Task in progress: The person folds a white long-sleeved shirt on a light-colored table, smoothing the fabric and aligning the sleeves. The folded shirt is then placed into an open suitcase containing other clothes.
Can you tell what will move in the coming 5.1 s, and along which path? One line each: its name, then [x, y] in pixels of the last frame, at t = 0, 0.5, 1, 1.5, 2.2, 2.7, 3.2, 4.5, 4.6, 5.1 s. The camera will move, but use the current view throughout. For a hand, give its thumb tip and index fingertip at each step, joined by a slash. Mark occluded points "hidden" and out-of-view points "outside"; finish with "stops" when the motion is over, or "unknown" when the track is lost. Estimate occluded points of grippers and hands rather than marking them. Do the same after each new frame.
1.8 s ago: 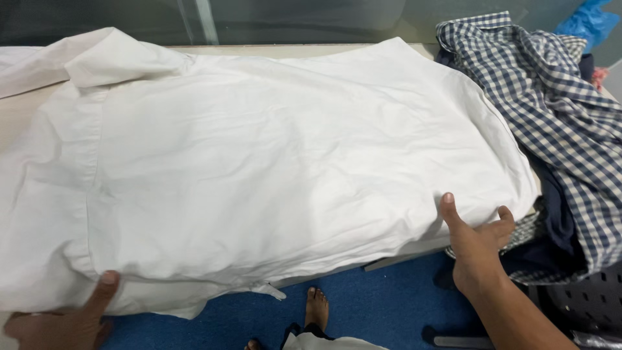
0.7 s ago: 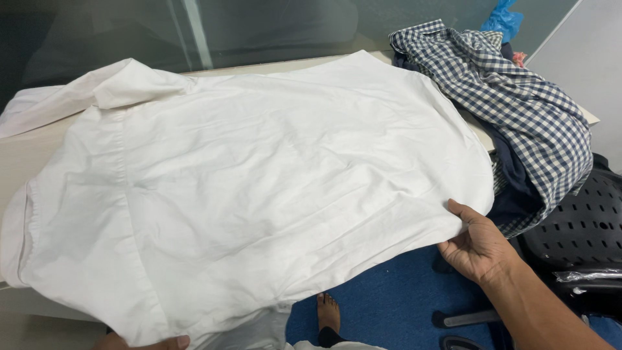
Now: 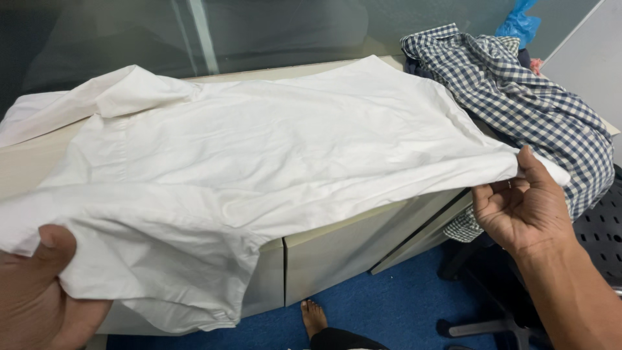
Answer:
white long-sleeved shirt: [272, 170] [272, 131] [262, 159] [257, 121] [247, 127] [263, 130] [270, 126] [270, 132] [272, 133] [276, 133]
left hand: [78, 216]/[105, 211] [99, 111]/[105, 115] [161, 230]/[136, 250] [156, 123]/[185, 124] [125, 122]/[158, 116] [135, 127]/[157, 133] [138, 138]/[137, 138] [166, 116]/[133, 130] [173, 116]/[134, 125] [154, 121]/[130, 149]
right hand: [528, 147]/[504, 157] [421, 46]/[413, 67] [354, 127]/[366, 116] [236, 187]/[248, 147] [328, 173]/[321, 178] [363, 146]/[356, 161] [400, 54]/[389, 78] [376, 89]/[381, 80] [384, 98]/[389, 87] [424, 65]/[420, 78]

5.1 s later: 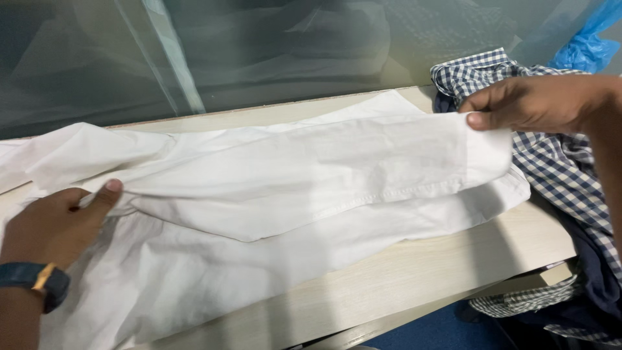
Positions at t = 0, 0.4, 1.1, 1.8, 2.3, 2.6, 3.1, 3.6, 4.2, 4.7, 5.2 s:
white long-sleeved shirt: [267, 204] [270, 211] [272, 208] [271, 210] [271, 210] [271, 210] [268, 215] [239, 238] [241, 239] [258, 223] [269, 224]
left hand: [117, 191]/[90, 221] [127, 193]/[90, 224] [221, 218]/[175, 191] [236, 216]/[182, 169] [195, 192]/[164, 174] [104, 155]/[36, 166] [132, 181]/[101, 145] [175, 253]/[201, 229] [167, 260]/[167, 229] [177, 249]/[166, 221] [170, 255]/[163, 220]
right hand: [469, 122]/[462, 132] [447, 130]/[451, 118] [395, 199]/[396, 154] [413, 181]/[419, 155] [366, 166]/[378, 148] [336, 158]/[347, 132] [289, 142]/[304, 123] [88, 198]/[125, 156] [154, 119]/[143, 125] [264, 87]/[265, 77] [343, 153]/[328, 150]

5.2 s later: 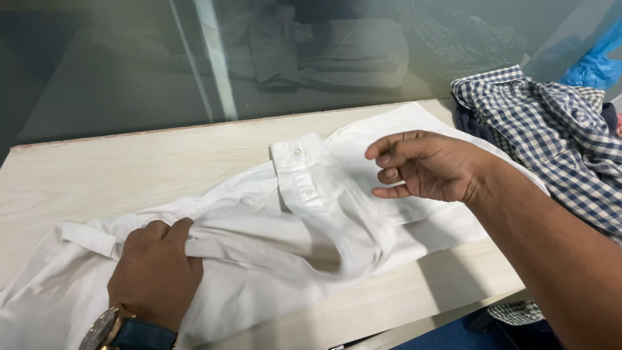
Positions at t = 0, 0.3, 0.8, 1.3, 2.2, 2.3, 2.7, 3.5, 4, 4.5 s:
white long-sleeved shirt: [292, 228] [288, 228] [291, 235] [294, 224] [290, 225] [290, 224] [287, 219] [293, 216] [293, 216] [291, 220]
left hand: [194, 258]/[187, 222] [194, 252]/[181, 217] [182, 246]/[160, 206] [169, 192]/[140, 158] [147, 210]/[144, 192] [142, 209]/[133, 198] [164, 222]/[157, 199] [190, 212]/[165, 185] [206, 239]/[163, 208] [200, 307]/[169, 272]
right hand: [379, 159]/[361, 155] [332, 174]/[339, 175] [346, 137]/[341, 144] [457, 104]/[438, 112] [493, 105]/[468, 93] [488, 100]/[471, 94] [453, 112]/[442, 138] [368, 132]/[365, 113] [375, 190]/[373, 147] [429, 177]/[424, 164]

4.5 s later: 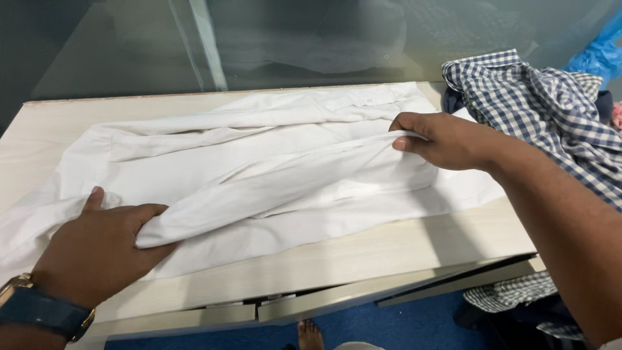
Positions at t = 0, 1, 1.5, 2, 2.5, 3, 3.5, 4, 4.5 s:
white long-sleeved shirt: [272, 185] [264, 220] [264, 220] [285, 213] [278, 193] [287, 213] [279, 207] [275, 206] [267, 205]
left hand: [179, 244]/[158, 215] outside/[181, 307] [204, 218]/[200, 182] [207, 168]/[199, 140] [231, 146]/[199, 96] [211, 148]/[192, 127] [81, 99]/[96, 134] [181, 131]/[199, 87] [190, 142]/[188, 123]
right hand: [394, 144]/[396, 136] [391, 264]/[406, 249] [354, 173]/[365, 144] [346, 129]/[352, 103] [288, 40]/[274, 30] [305, 119]/[299, 94] [354, 113]/[365, 113] [382, 133]/[378, 114] [388, 126]/[389, 113]

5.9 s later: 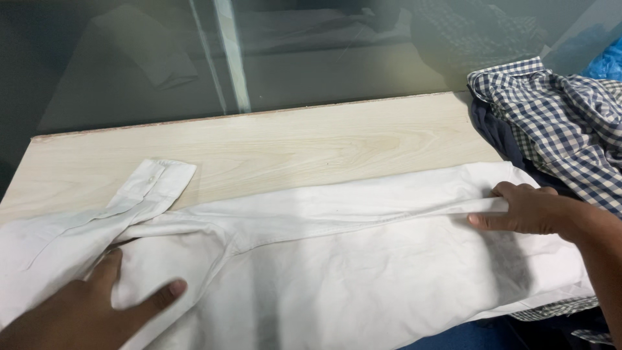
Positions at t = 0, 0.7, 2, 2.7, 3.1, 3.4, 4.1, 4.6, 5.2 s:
white long-sleeved shirt: [292, 262] [305, 275] [293, 266] [301, 278] [296, 274] [296, 272] [295, 272] [290, 266] [291, 260]
left hand: [161, 279]/[114, 266] [67, 228]/[58, 201] [195, 277]/[171, 241] [170, 310]/[149, 260] [170, 260]/[153, 255] [167, 257]/[156, 259] [155, 236]/[144, 234] [173, 217]/[144, 216] [247, 234]/[214, 201]
right hand: [478, 220]/[499, 196] [267, 154]/[278, 178] [258, 326]/[246, 301] outside/[404, 307] [479, 240]/[449, 221] [484, 217]/[468, 194] [506, 183]/[490, 173] [479, 174]/[471, 173] [471, 182]/[482, 161]

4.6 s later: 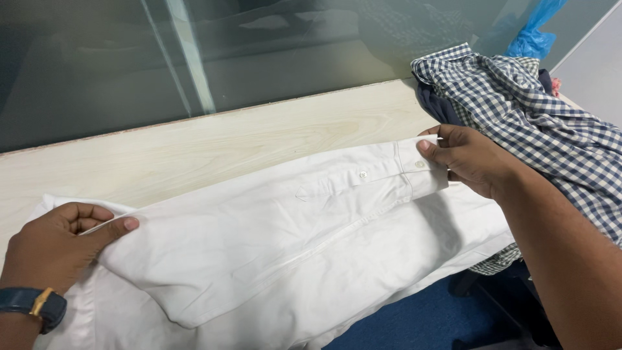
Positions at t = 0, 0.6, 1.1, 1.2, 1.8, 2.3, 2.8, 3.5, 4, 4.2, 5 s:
white long-sleeved shirt: [262, 255] [264, 250] [270, 250] [270, 250] [270, 250] [265, 252] [274, 249] [272, 272] [279, 282] [280, 268] [273, 226]
left hand: [138, 224]/[106, 227] [215, 228]/[179, 203] [242, 245]/[198, 206] [243, 245]/[197, 206] [171, 295]/[81, 288] outside outside outside outside/[48, 349] [33, 348]/[40, 318] [72, 229]/[80, 248]
right hand: [418, 145]/[413, 146] [415, 155]/[423, 135] [365, 208]/[374, 168] [370, 211]/[378, 169] [437, 228]/[467, 201] [490, 240]/[464, 265] [466, 254]/[456, 261] [515, 303]/[498, 296] [603, 291]/[554, 294] outside/[601, 238] [390, 151]/[401, 148]

